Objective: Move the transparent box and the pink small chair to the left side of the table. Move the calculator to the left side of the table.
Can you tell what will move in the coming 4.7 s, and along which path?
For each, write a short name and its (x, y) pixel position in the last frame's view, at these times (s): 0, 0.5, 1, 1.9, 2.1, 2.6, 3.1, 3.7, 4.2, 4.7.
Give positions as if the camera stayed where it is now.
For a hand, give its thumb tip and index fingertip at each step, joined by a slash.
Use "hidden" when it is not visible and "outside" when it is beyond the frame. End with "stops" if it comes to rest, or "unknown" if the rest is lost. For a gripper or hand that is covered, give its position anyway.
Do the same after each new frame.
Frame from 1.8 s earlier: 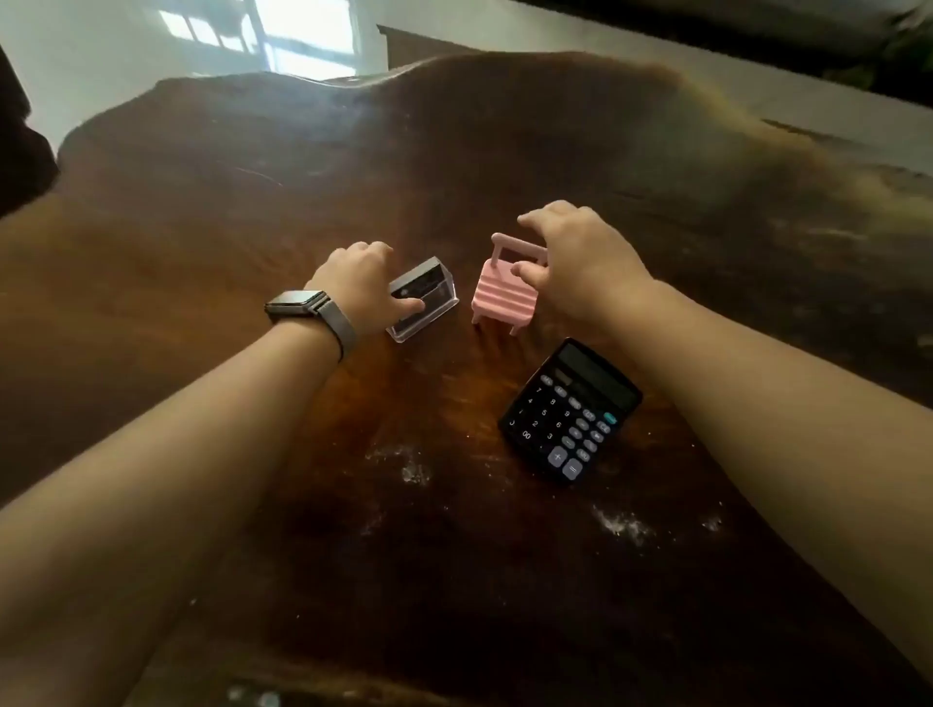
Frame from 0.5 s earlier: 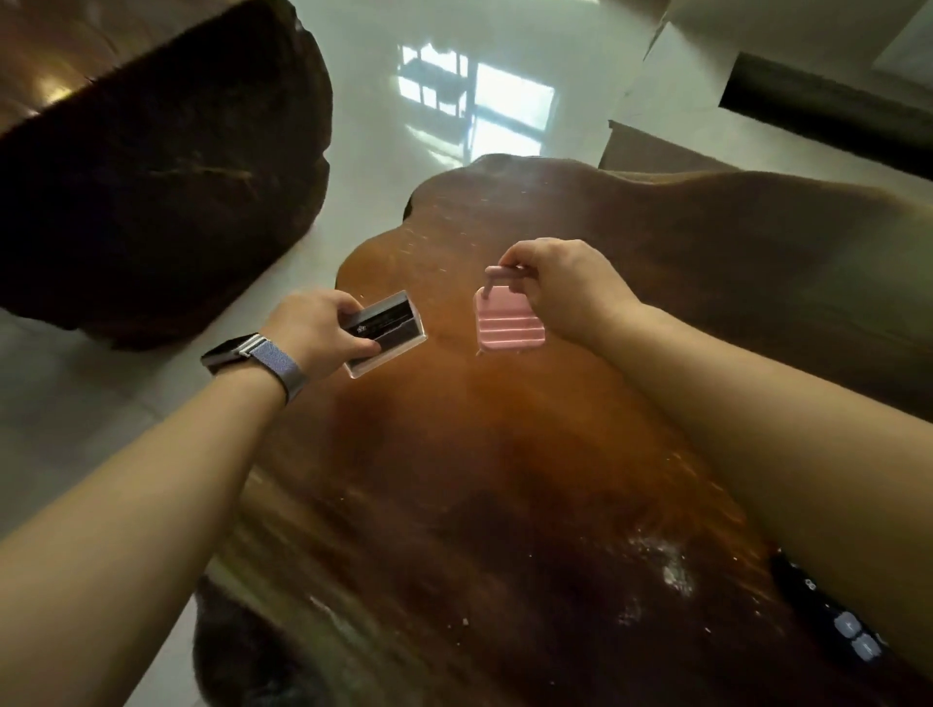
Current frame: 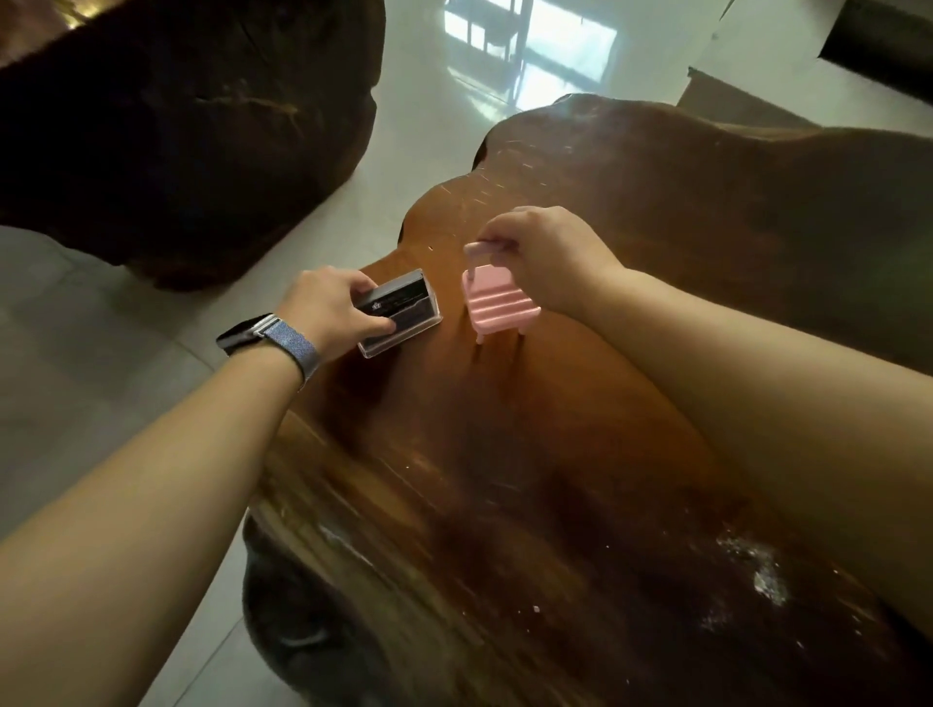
black calculator: outside outside outside outside outside (773, 405) (601, 322) (578, 311) stops
left hand: (395, 323)/(377, 294) (460, 309)/(435, 256) (769, 435)/(753, 375) (893, 533)/(860, 479) (860, 497)/(823, 457) (650, 416)/(624, 363) (509, 388)/(483, 338) (503, 385)/(479, 339) (596, 393)/(576, 332) outside
right hand: (496, 246)/(481, 244) (539, 276)/(537, 208) outside outside outside (872, 359)/(850, 359) (647, 260)/(631, 262) (611, 251)/(597, 251) (670, 331)/(695, 271) outside

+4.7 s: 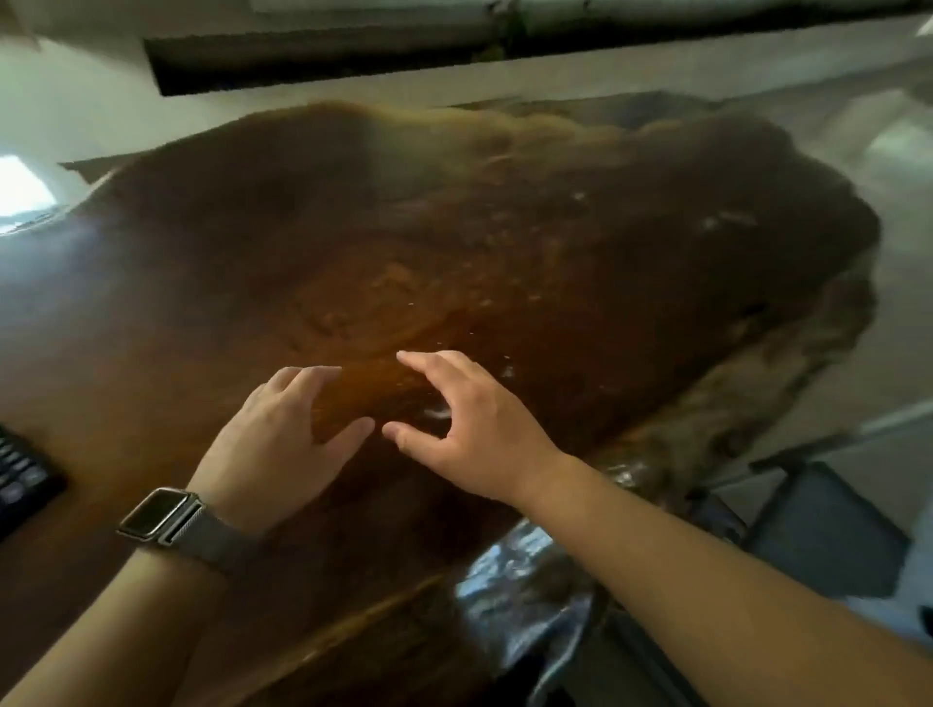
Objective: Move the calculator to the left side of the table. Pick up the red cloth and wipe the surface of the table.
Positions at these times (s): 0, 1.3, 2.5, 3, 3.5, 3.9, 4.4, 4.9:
red cloth: hidden outside (636, 563) (554, 409) (542, 355) (500, 362) (365, 415) (201, 520)
left hand: (376, 420)/(345, 363) outside (607, 483)/(574, 473) (360, 480)/(333, 435) (446, 393)/(428, 352) (389, 417)/(367, 374) (237, 530)/(186, 488) outside
right hand: (387, 422)/(399, 349) outside (646, 539)/(633, 525) (560, 384)/(561, 373) (507, 370)/(516, 343) (465, 381)/(479, 354) (323, 450)/(341, 402) (147, 599)/(143, 542)

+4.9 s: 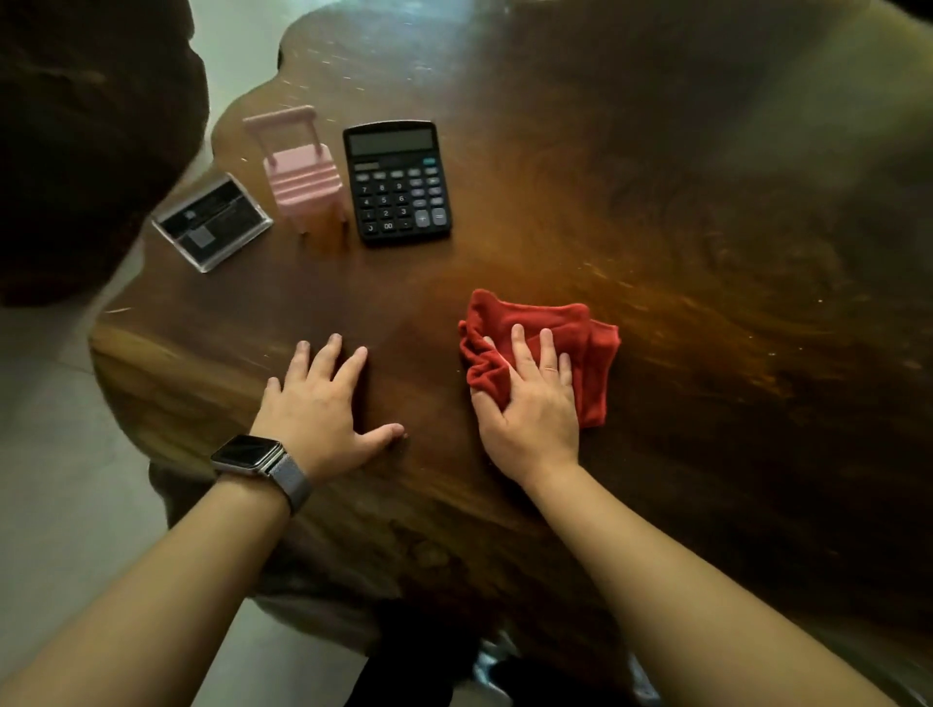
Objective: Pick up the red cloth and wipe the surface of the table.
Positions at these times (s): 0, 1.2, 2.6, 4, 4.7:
red cloth: (539, 354) outside (736, 273) (300, 454) outside
left hand: (403, 426)/(361, 342) (675, 361)/(657, 284) (614, 292)/(593, 231) (190, 386)/(185, 334) (622, 352)/(618, 294)
right hand: (472, 380)/(486, 332) outside (693, 271)/(695, 254) (289, 422)/(285, 408) outside

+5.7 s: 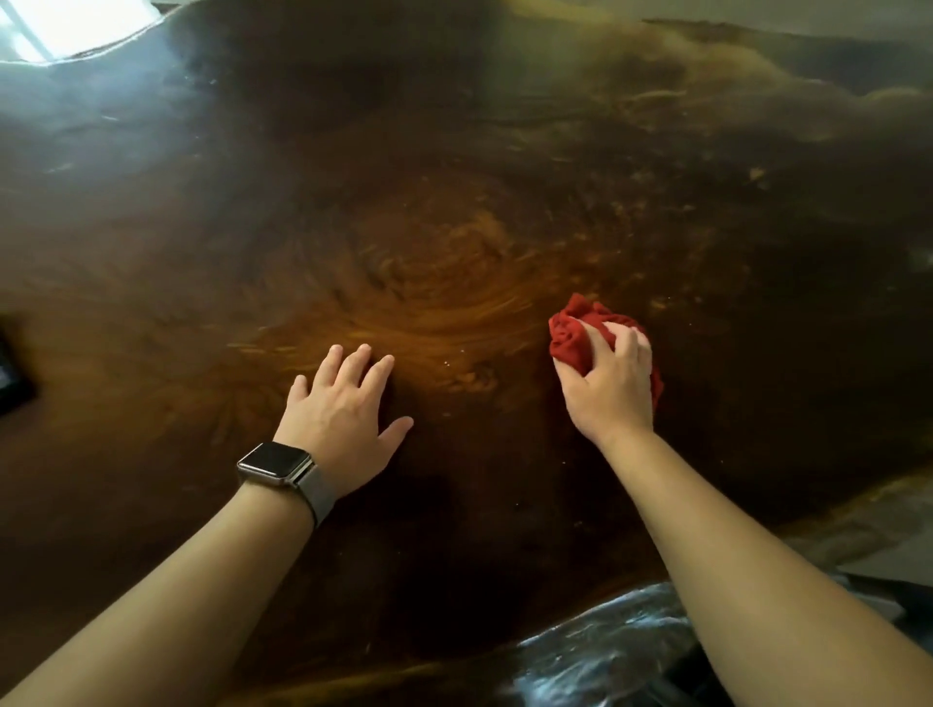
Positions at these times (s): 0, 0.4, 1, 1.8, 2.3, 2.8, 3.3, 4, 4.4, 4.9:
red cloth: (601, 344) (431, 403) outside (466, 455) (721, 416) (592, 449) (354, 517) outside (231, 579) (371, 467)
left hand: (413, 411)/(391, 346) (246, 471)/(218, 408) outside (338, 507)/(322, 422) (484, 462)/(473, 384) (380, 503)/(361, 422) (138, 619)/(102, 531) outside (87, 588)/(51, 501) (248, 490)/(232, 406)
right hand: (559, 348)/(573, 329) (379, 437)/(387, 405) outside (455, 508)/(448, 459) (707, 446)/(726, 411) (551, 481)/(569, 459) (277, 593)/(300, 532) outside (155, 674)/(168, 589) (286, 553)/(332, 448)

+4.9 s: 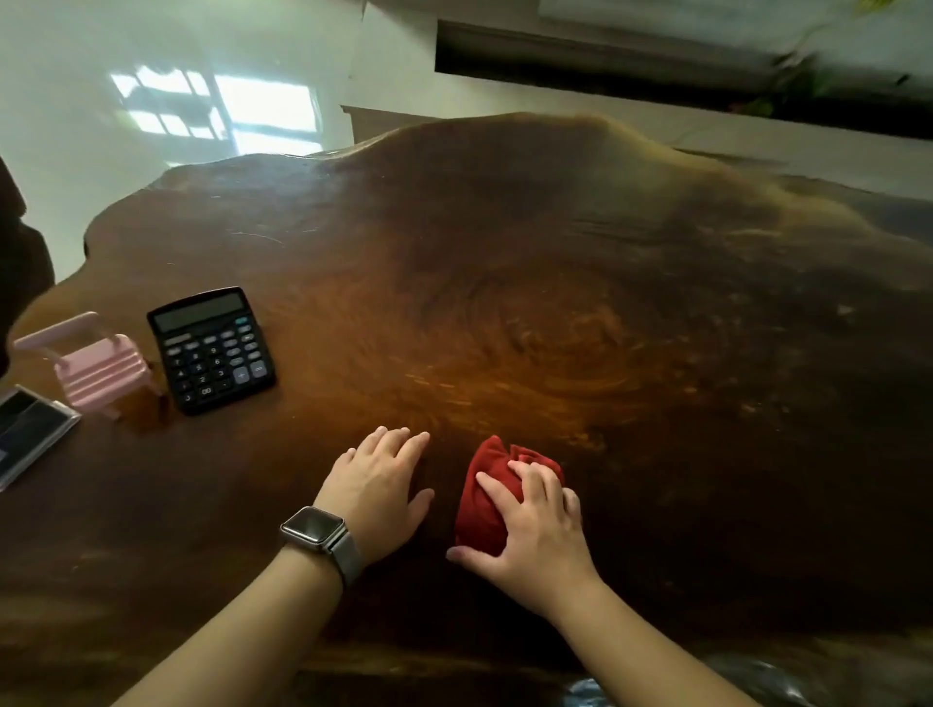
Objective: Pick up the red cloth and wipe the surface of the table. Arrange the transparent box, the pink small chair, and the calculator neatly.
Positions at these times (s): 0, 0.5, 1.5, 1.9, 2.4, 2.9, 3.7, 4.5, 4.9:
transparent card box: (26, 433) (26, 433) (10, 433) (14, 437) (142, 346) (415, 316) (475, 342) stops
small pink chair: (99, 369) (99, 369) (86, 372) (72, 369) (251, 287) (521, 291) (554, 328) stops
left hand: (434, 485)/(427, 421) (279, 476)/(259, 418) (0, 449)/outside (3, 463)/outside (128, 375)/(119, 327) (400, 330)/(410, 296) (464, 351)/(474, 323) (258, 357)/(222, 306) (175, 450)/(106, 377)
right hand: (454, 539)/(482, 469) (355, 492)/(369, 426) (51, 339)/(26, 318) (46, 329)/(38, 331) (236, 234)/(220, 228) (529, 250)/(511, 239) (560, 299)/(547, 283) (360, 311)/(354, 257) (208, 324)/(207, 280)

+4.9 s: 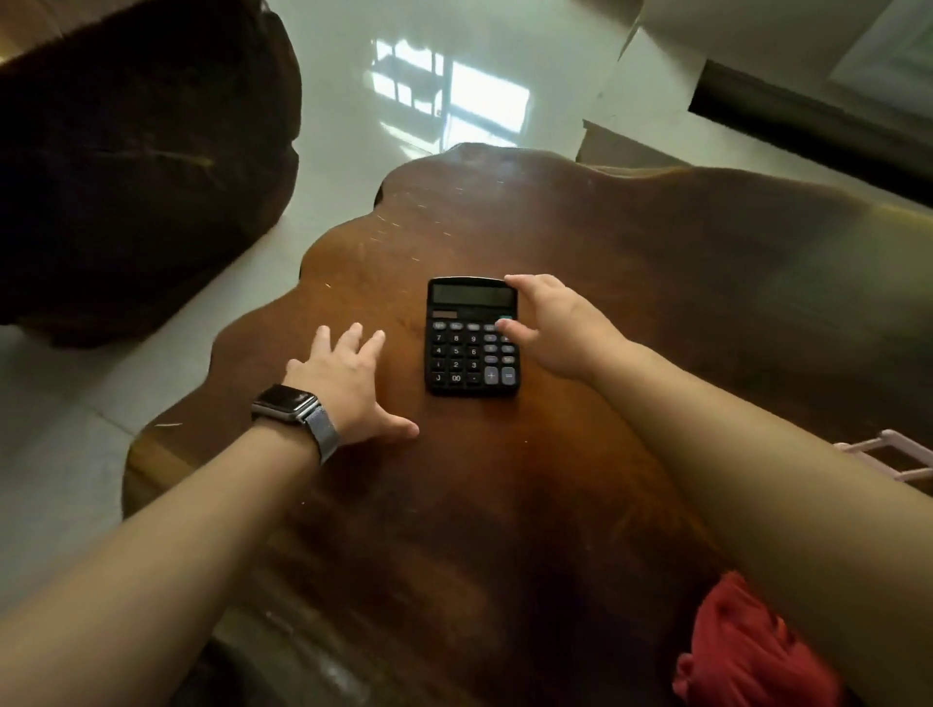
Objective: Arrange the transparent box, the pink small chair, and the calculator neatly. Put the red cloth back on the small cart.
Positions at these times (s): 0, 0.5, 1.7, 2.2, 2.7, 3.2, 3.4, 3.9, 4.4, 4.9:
black calculator: (472, 335) (478, 333) outside outside outside outside outside outside outside hidden
red cloth: (751, 653) (751, 653) (751, 653) (751, 653) (751, 653) (751, 653) (752, 677) outside outside hidden
left hand: (424, 431)/(381, 327) (417, 442)/(383, 348) (745, 558)/(708, 456) (732, 551)/(692, 447) (736, 548)/(698, 459) (774, 618)/(714, 582) (770, 634)/(725, 618) (759, 652)/(720, 643) outside unknown
right hand: (500, 318)/(509, 272) (483, 288)/(478, 269) outside outside outside outside (829, 648)/(836, 636) outside/(816, 704) outside unknown

